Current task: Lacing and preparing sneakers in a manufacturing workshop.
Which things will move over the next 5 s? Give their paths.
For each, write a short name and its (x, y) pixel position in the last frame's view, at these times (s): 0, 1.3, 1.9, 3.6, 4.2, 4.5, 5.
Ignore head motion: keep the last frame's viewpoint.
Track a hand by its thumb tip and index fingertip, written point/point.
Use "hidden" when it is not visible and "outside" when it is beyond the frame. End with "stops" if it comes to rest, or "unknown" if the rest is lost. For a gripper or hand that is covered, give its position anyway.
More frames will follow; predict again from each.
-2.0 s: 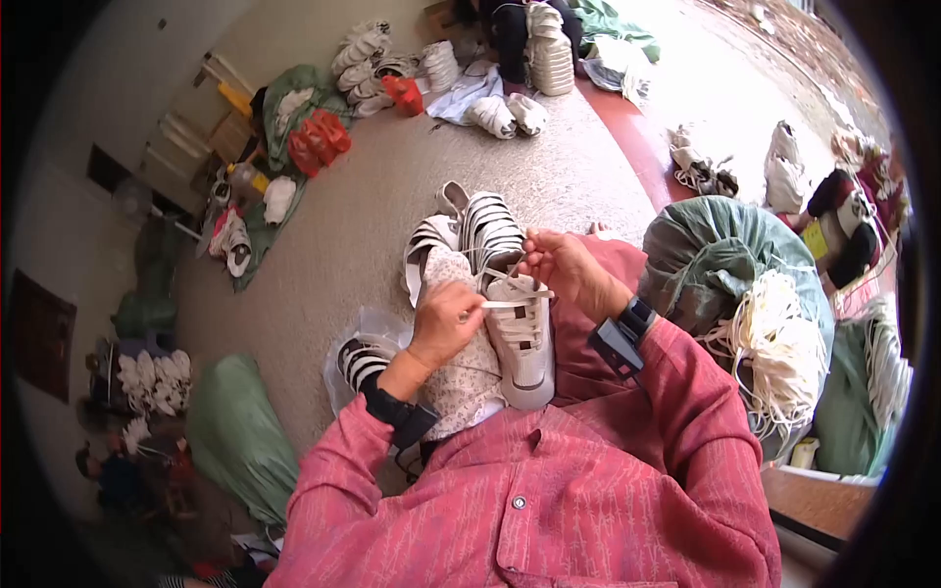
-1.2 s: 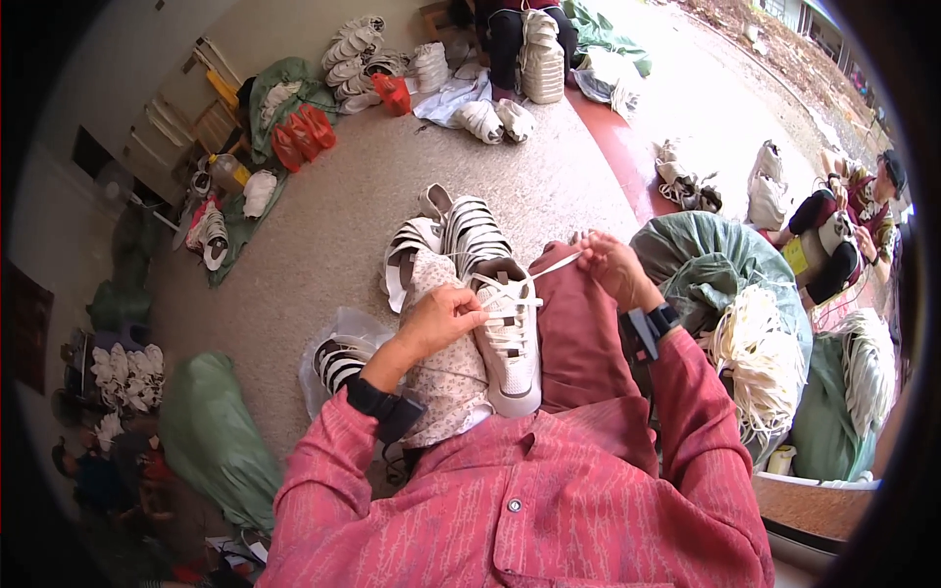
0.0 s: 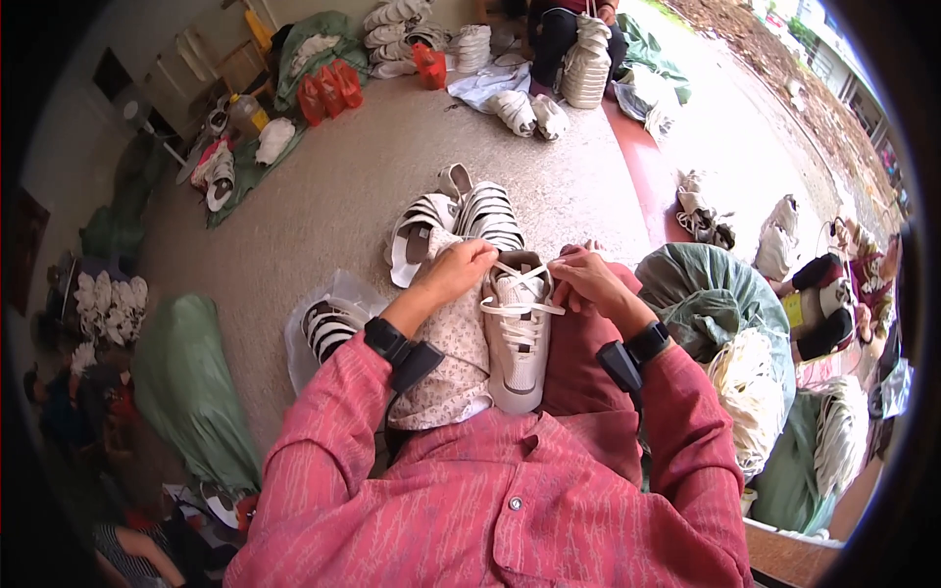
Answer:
stack of laced white sneaker uppers: (518, 335) (624, 335) (629, 303) (523, 394) hidden hidden hidden
white sneaker upper with brown tabs: hidden hidden (340, 193) (516, 316) (509, 330) (515, 335) (531, 344)
left hand: (493, 256)/(493, 255) (539, 292)/(529, 291) (277, 200)/(303, 175) (531, 240)/(527, 244) (500, 258)/(485, 239) (510, 271)/(498, 243) (544, 338)/(559, 295)
right hand: (553, 265)/(548, 280) (667, 286)/(657, 262) (675, 252)/(663, 237) (558, 227)/(548, 225) (510, 253)/(522, 248) (530, 281)/(538, 270) (720, 347)/(724, 359)

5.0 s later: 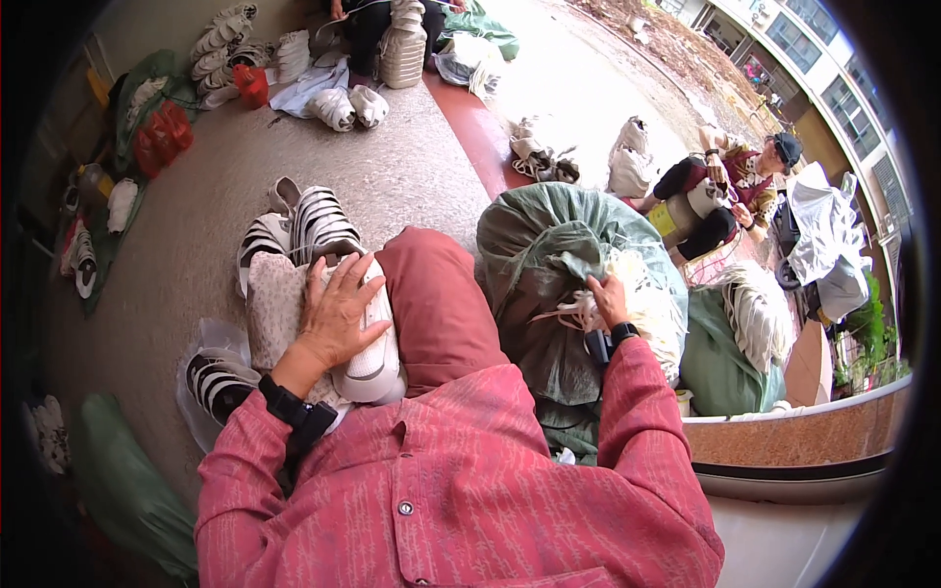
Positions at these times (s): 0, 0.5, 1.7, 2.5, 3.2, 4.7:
white sneaker upper with brown tabs: (366, 335) (364, 334) (357, 343) (349, 324) stops
bundle of white shoelaces: (641, 312) (638, 308) (633, 197) (435, 320) (409, 320) (617, 333)
flat white shoelace: hidden hidden hidden hidden (341, 289) (392, 307)
left hand: (384, 325)/(383, 279) (383, 322)/(380, 279) (409, 315)/(410, 256) (428, 350)/(417, 313) (319, 296)/(318, 287) (388, 322)/(410, 309)
right hand: (584, 275)/(594, 284) (606, 274)/(607, 274) (693, 125)/(674, 125) (441, 353)/(438, 295) (440, 333)/(436, 295) (464, 307)/(450, 248)

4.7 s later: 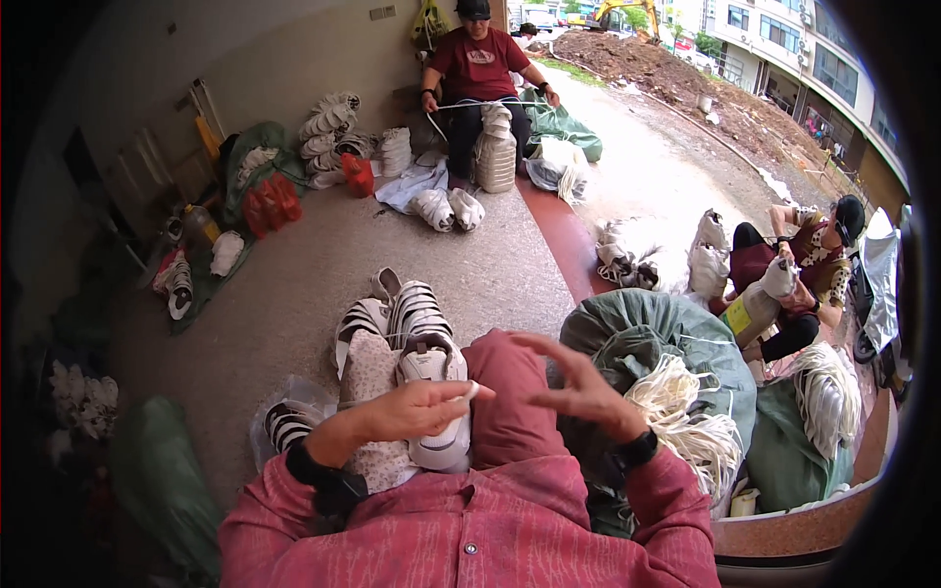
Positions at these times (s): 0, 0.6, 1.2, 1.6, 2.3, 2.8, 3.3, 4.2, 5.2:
flat white shoelace: (470, 391) (452, 366) (446, 419) (457, 451) (461, 469) (462, 468) (458, 468) (473, 467) (453, 473)
left hand: (465, 402)/(486, 395) (234, 382)/(248, 413) (193, 398)/(198, 402) (186, 413)/(190, 405) (172, 421)/(177, 412) (181, 417)/(187, 409) (295, 336)/(317, 339) (418, 347)/(411, 334) (384, 345)/(387, 334)
right hand: (530, 398)/(526, 349) (679, 322)/(673, 333) (717, 364)/(714, 362) (755, 389)/(747, 386) (777, 404)/(770, 393) (776, 399)/(771, 391) (636, 310)/(633, 311) (443, 332)/(445, 334) (448, 338)/(448, 342)

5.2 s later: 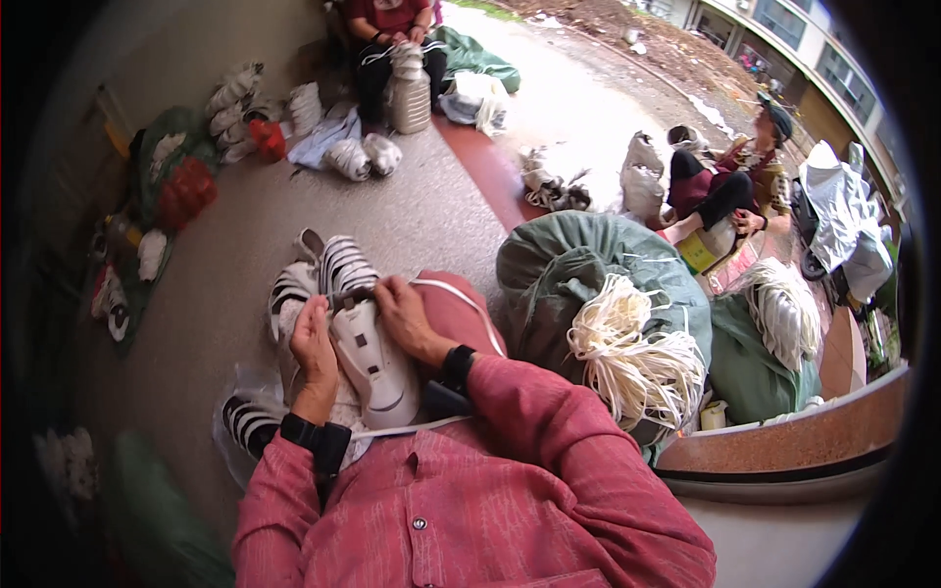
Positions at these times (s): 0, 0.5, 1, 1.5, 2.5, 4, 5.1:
white sneaker upper with brown tabs: (375, 363) (392, 357) (400, 354) (402, 351) (404, 352) (413, 345) (403, 355)
flat white shoelace: (416, 428) (413, 426) (413, 423) (412, 421) (414, 424) (390, 361) (398, 364)
left hand: (319, 304)/(320, 292) (368, 365)/(373, 358) (387, 369)/(385, 360) (386, 367)/(384, 359) (363, 366)/(356, 365) (182, 438)/(186, 442) (394, 344)/(388, 344)
right hand: (384, 284)/(385, 288) (414, 356)/(411, 350) (411, 361)/(411, 357) (409, 359)/(407, 354) (420, 357)/(419, 350) (721, 279)/(712, 268) (418, 358)/(423, 361)

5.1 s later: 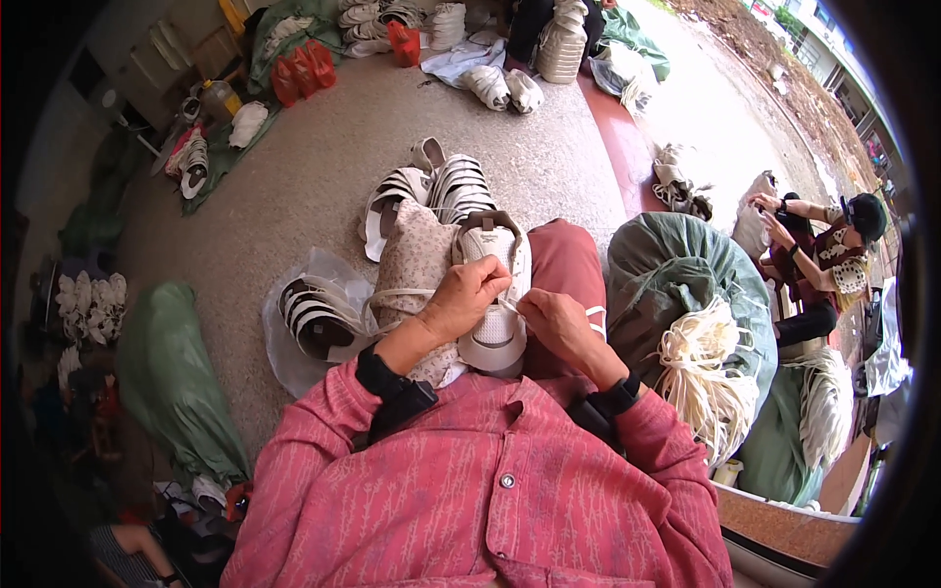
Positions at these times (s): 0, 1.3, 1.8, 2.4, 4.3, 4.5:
left hand: (510, 284)/(503, 282) (471, 307)/(463, 307) (475, 305)/(469, 302) (466, 310)/(469, 285) (508, 303)/(512, 298) (505, 303)/(510, 298)
right hand: (525, 306)/(526, 310) (524, 308)/(519, 284) (524, 307)/(518, 290) (530, 297)/(517, 283) (525, 313)/(528, 285) (524, 316)/(525, 289)

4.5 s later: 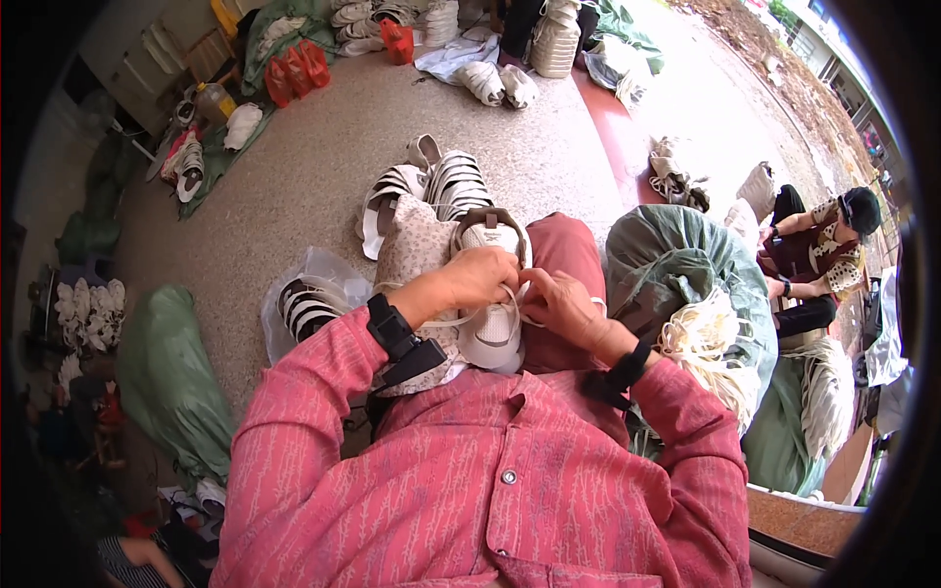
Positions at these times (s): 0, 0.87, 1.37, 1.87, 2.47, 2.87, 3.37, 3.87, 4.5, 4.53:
flat white shoelace: (506, 301) (500, 297) (473, 305) (467, 302) (472, 295) (485, 300) (496, 299) stops
left hand: (505, 298)/(509, 293) (514, 275)/(508, 289) (503, 280)/(502, 287) (501, 294)/(503, 288) (495, 262)/(495, 255) (498, 236)/(503, 241) (496, 230)/(509, 229) (471, 234)/(492, 228) (483, 236)/(498, 237) (480, 234)/(495, 235)
right hand: (524, 311)/(524, 284) (521, 304)/(523, 309) (505, 303)/(514, 265) (510, 311)/(509, 274) (506, 297)/(516, 276) (506, 282)/(515, 277) (518, 275)/(524, 271) (488, 238)/(486, 232) (489, 223)/(488, 226) (492, 217)/(492, 219)

